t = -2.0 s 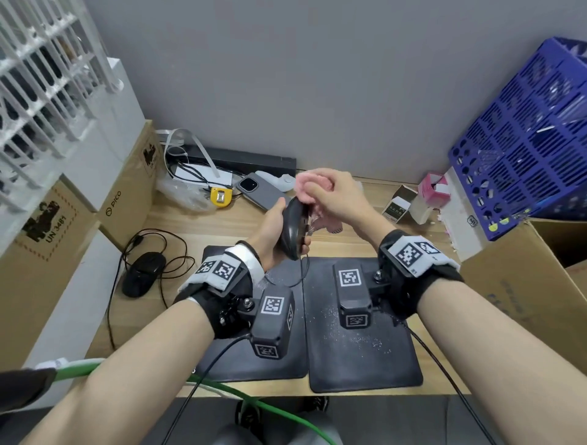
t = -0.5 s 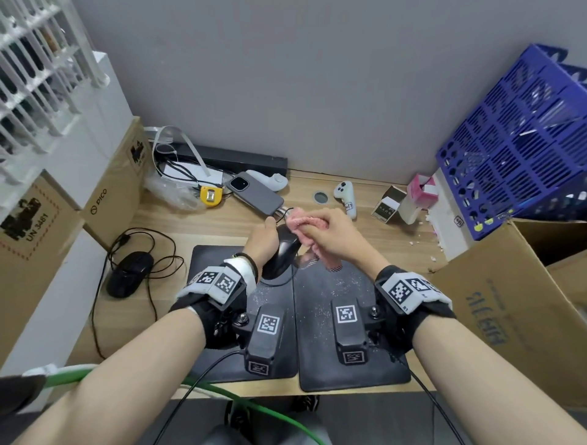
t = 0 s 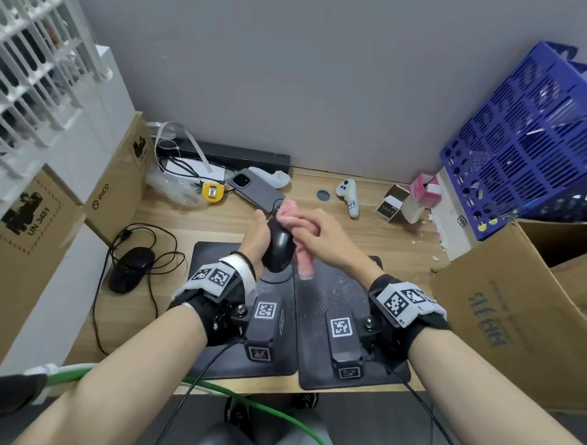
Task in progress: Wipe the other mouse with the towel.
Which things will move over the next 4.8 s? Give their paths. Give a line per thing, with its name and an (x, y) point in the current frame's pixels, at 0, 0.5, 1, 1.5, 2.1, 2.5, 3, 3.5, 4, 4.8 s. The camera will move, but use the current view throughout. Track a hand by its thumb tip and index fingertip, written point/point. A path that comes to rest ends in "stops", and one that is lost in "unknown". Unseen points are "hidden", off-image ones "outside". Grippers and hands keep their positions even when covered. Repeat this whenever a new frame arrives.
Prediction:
black wired mouse: (278, 245) (281, 234) (281, 239) (289, 233) (269, 244) (235, 254) (233, 253) (245, 254) (210, 271) (196, 281)
pink towel: (297, 235) (305, 238) (289, 205) (318, 203) (304, 231) (270, 231) (266, 234) (268, 253) (249, 248) (246, 261)
left hand: (258, 209)/(287, 227) (278, 207)/(302, 215) (276, 208)/(294, 215) (280, 201)/(305, 219) (276, 230)/(293, 241) (243, 240)/(262, 250) (236, 231)/(243, 242) (263, 275)/(252, 235) (244, 243)/(244, 265) (231, 283)/(215, 272)
right hand: (295, 227)/(280, 215) (305, 241)/(295, 222) (277, 213)/(283, 210) (305, 194)/(309, 198) (301, 216)/(279, 218) (265, 226)/(247, 226) (262, 232)/(252, 227) (268, 250)/(259, 249) (248, 247)/(239, 244) (256, 255)/(248, 251)

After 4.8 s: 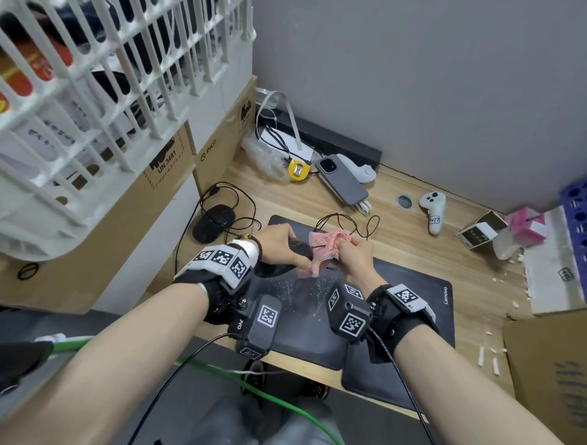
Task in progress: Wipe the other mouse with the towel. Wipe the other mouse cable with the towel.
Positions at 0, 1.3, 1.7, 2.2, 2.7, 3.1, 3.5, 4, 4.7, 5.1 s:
black wired mouse: (286, 256) (205, 253) (205, 253) (205, 253) hidden hidden hidden hidden hidden hidden
pink towel: (325, 249) (360, 281) (356, 277) (374, 291) (403, 314) (417, 327) (403, 325) (409, 321) (388, 290) (395, 289)
left hand: (311, 267)/(294, 250) (278, 245)/(283, 230) (341, 253)/(340, 254) (352, 212)/(357, 227) (332, 220)/(337, 224) (330, 218)/(329, 217) (351, 242)/(339, 223) (377, 266)/(373, 268) (382, 265)/(378, 264) (379, 255)/(372, 258)
right hand: (335, 245)/(330, 240) (381, 266)/(380, 272) (368, 273)/(363, 262) (390, 289)/(380, 276) (428, 306)/(419, 301) (446, 318)/(452, 320) (418, 308)/(429, 309) (428, 303)/(419, 297) (387, 262)/(382, 267) (408, 262)/(402, 273)

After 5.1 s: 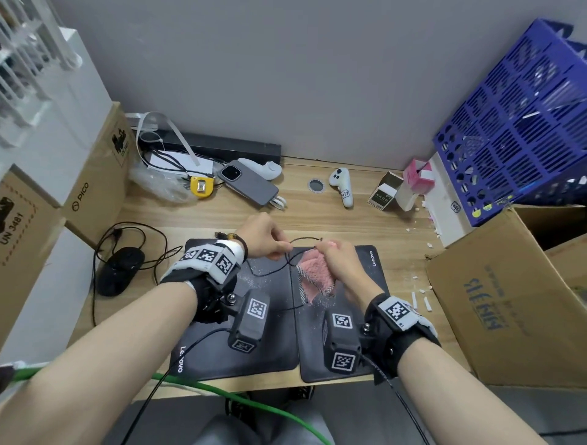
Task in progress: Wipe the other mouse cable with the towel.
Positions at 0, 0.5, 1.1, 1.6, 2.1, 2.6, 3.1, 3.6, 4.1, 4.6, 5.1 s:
black wired mouse: hidden hidden hidden hidden hidden (167, 306) (164, 297) (129, 274) (121, 292) (118, 304) (123, 313)
pink towel: (315, 274) (353, 271) (365, 286) (372, 276) (325, 257) (267, 265) (238, 279) (220, 269) (227, 289) (239, 303) (248, 295)
left hand: (292, 247)/(286, 253) (230, 234)/(228, 238) (211, 208)/(228, 226) (245, 208)/(253, 219) (274, 254)/(271, 212) (190, 291)/(193, 276) (182, 321)/(182, 289) (189, 282)/(188, 254) (176, 251)/(178, 272) (190, 258)/(190, 277) (164, 321)/(160, 290)
right hand: (319, 244)/(316, 257) (378, 250)/(370, 257) (377, 260)/(371, 266) (383, 241)/(383, 245) (329, 227)/(318, 225) (255, 236)/(256, 243) (234, 260)/(231, 258) (218, 260)/(211, 253) (215, 264)/(221, 258) (224, 284)/(226, 267) (237, 282)/(241, 293)

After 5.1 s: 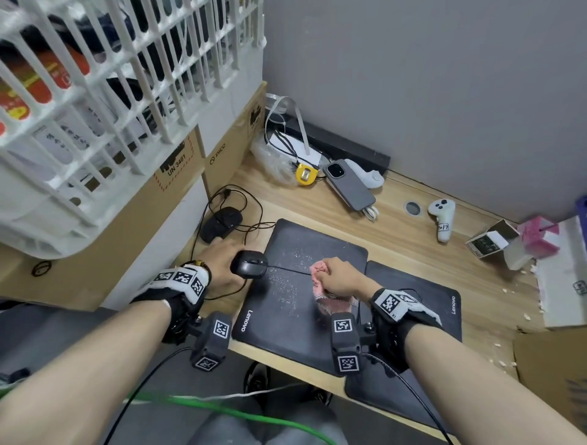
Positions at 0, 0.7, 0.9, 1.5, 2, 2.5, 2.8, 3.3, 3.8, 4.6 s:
black wired mouse: (249, 264) (228, 259) stops
pink towel: (327, 290) (350, 280) (340, 271) (364, 275) (391, 283) (357, 259) (364, 277) (398, 266) (372, 249) (392, 272)
left hand: (247, 282)/(249, 253) (230, 269)/(231, 231) (301, 257)/(307, 243) (263, 233)/(259, 244) (235, 220)/(240, 211) (334, 238)/(325, 249) (310, 223)/(300, 234) (235, 206)/(232, 221) (341, 218)/(344, 219) (220, 227)/(222, 238)
right hand: (321, 274)/(321, 285) (346, 266)/(341, 266) (335, 256)/(328, 255) (360, 263)/(352, 264) (390, 268)/(383, 270) (351, 243)/(351, 250) (359, 244)/(360, 248) (397, 249)/(396, 258) (370, 222)/(365, 225) (401, 269)/(396, 271)

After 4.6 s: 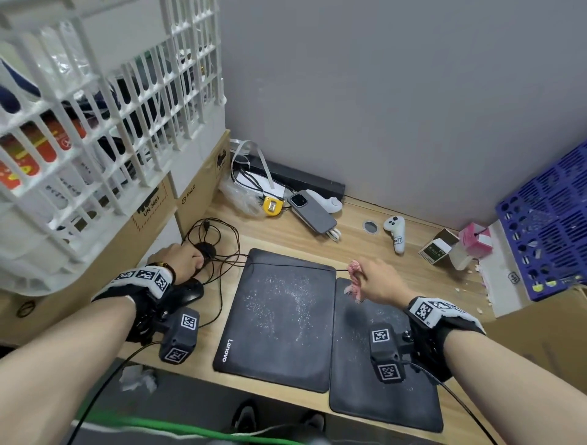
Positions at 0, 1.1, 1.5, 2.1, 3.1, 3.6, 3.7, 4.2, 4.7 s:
pink towel: (354, 281) (327, 265) (341, 277) (344, 274) (348, 260) (341, 269) (338, 268) (316, 260) (302, 272)
left hand: (195, 260)/(198, 270) (307, 237)/(303, 248) (327, 261)/(314, 267) (326, 235)/(321, 246) (341, 235)/(338, 243) (323, 246)/(310, 252) (319, 246)/(305, 253) (300, 232)/(300, 235) (282, 256)/(284, 256)
right hand: (361, 277)/(357, 279) (325, 251)/(321, 255) (340, 252)/(335, 251) (342, 259)/(337, 251) (346, 241)/(334, 244) (325, 254)/(334, 266) (322, 249)/(333, 263) (321, 229)/(306, 238) (287, 247)/(292, 264)

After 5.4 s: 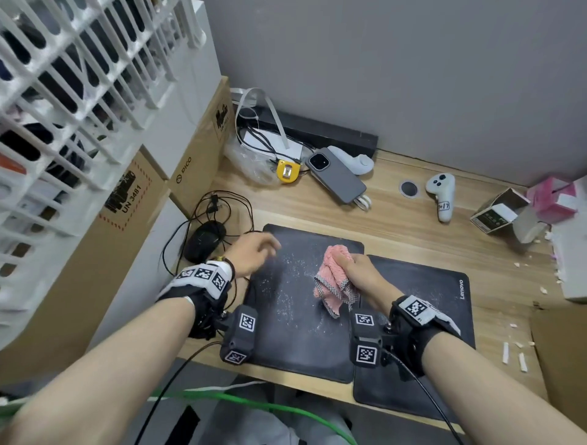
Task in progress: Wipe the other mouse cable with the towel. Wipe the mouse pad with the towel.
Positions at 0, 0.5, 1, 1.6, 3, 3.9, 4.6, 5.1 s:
pink towel: (334, 279) (336, 294) (355, 303) (368, 283) (345, 260) (291, 294) (367, 274) (342, 290)
left hand: (260, 252)/(277, 250) (236, 276)/(236, 277) (249, 278)/(246, 277) (264, 273)/(274, 253) (250, 263)/(278, 246) (258, 263)/(274, 246) (270, 293)/(272, 245) (268, 294)/(273, 245)
right hand: (331, 252)/(332, 272) (333, 271)/(327, 279) (355, 282)/(348, 290) (370, 264)/(365, 251) (317, 255)/(325, 239) (277, 310)/(263, 300) (342, 267)/(351, 250) (325, 300)/(318, 275)

